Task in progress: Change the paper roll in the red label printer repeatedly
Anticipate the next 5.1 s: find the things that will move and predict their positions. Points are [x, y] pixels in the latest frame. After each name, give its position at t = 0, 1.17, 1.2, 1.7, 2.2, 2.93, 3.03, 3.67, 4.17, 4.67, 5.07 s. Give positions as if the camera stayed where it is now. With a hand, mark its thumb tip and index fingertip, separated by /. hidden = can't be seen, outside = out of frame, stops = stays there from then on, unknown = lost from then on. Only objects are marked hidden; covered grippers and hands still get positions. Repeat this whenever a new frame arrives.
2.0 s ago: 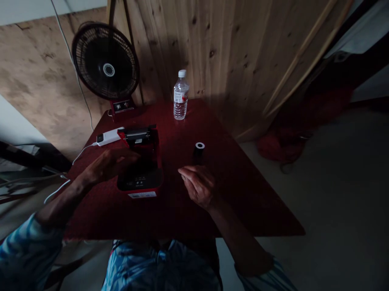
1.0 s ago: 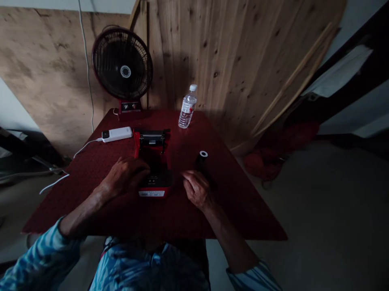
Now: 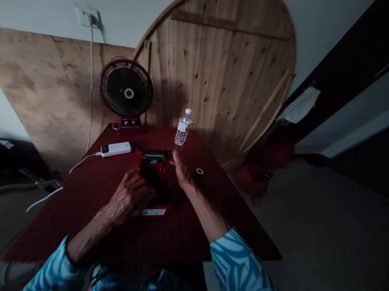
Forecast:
black paper roll with white core: hidden hidden hidden hidden hidden [155, 180] [155, 180] [155, 179] [154, 178] [155, 178] [182, 165]
left hand: [152, 193]/[155, 196] [133, 185]/[141, 180] [133, 185]/[141, 180] [130, 181]/[135, 171] [138, 188]/[138, 166] [136, 188]/[136, 169] [135, 188]/[137, 169] [131, 184]/[138, 170] stops
right hand: [175, 151]/[164, 149] [178, 182]/[168, 179] [178, 182]/[168, 179] [177, 184]/[169, 180] [175, 184]/[171, 175] unknown

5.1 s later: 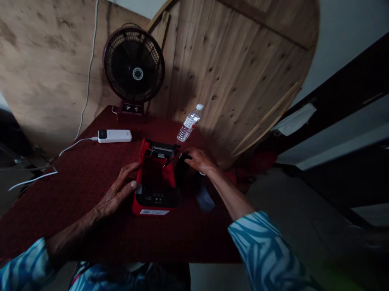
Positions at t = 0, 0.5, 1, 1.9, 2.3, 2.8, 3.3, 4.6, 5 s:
black paper roll with white core: [200, 177] [200, 177] [200, 177] [200, 177] [200, 177] [200, 176] [218, 178] [160, 174] [157, 173]
left hand: [136, 180]/[141, 164] [136, 180]/[140, 164] [135, 180]/[140, 164] [135, 181]/[140, 165] [134, 180]/[139, 165] [130, 176]/[137, 163] [128, 174]/[135, 162] [146, 178]/[151, 169] [144, 170]/[152, 170]
right hand: [186, 160]/[182, 156] [180, 164]/[175, 157] [188, 160]/[185, 151] [173, 162]/[168, 160] [209, 165]/[205, 164] [208, 176]/[200, 167] [221, 177]/[217, 168] [200, 205]/[196, 197] [197, 215]/[190, 209]

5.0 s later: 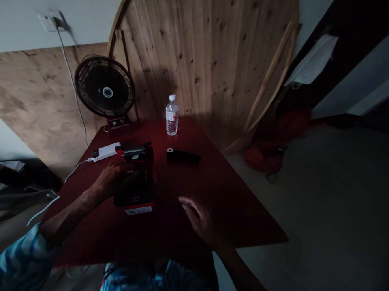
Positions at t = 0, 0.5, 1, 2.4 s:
left hand: [128, 176]/[137, 174] [136, 174]/[141, 174] [134, 188]/[138, 188] [112, 182]/[116, 168]
right hand: [184, 205]/[177, 201] [184, 204]/[176, 201] [156, 151]/[153, 140] [170, 176]/[166, 166]

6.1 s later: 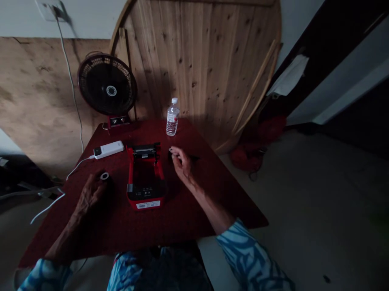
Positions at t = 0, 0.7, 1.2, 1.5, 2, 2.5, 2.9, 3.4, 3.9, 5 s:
black paper roll with white core: [172, 154] [180, 158] [152, 193] [130, 177] [154, 187] [132, 177] [142, 175] [145, 173] hidden hidden
right hand: [170, 158]/[166, 150] [185, 156]/[183, 152] [153, 199]/[152, 189] [164, 195]/[155, 187] [165, 214]/[154, 212] [167, 258]/[154, 255] [189, 188]/[183, 188] [187, 192]/[181, 193] [186, 192]/[181, 193] [167, 181]/[158, 181]

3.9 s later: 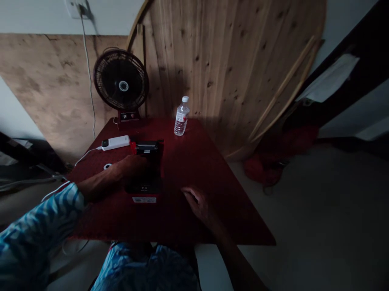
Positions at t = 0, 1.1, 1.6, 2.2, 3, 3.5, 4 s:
left hand: [150, 170]/[151, 168] [144, 193]/[150, 190] [128, 183]/[135, 174] [120, 179]/[125, 173] [131, 181]/[135, 163] stops
right hand: [185, 193]/[180, 193] [165, 178]/[156, 177] [166, 183]/[155, 177] [175, 173]/[168, 169] [170, 173]/[162, 176] stops

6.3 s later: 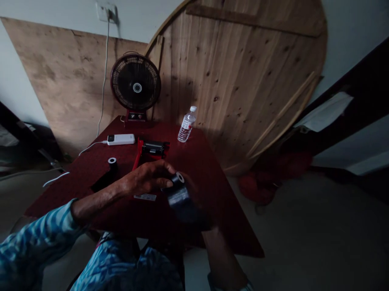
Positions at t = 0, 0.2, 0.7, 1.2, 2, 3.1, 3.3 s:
black paper roll with white core: [174, 181] [172, 184] [193, 178] [192, 176] stops
left hand: [175, 187]/[174, 177] [170, 186]/[173, 179] [107, 165]/[110, 159] [115, 165]/[119, 159] [152, 168]/[155, 172] [141, 190]/[147, 185] [139, 193]/[148, 187]
right hand: [178, 181]/[169, 175] [172, 190]/[170, 177] [189, 177]/[192, 172] [190, 180]/[195, 168] [197, 175]/[196, 168] [173, 147]/[170, 143] [171, 149]/[163, 150]

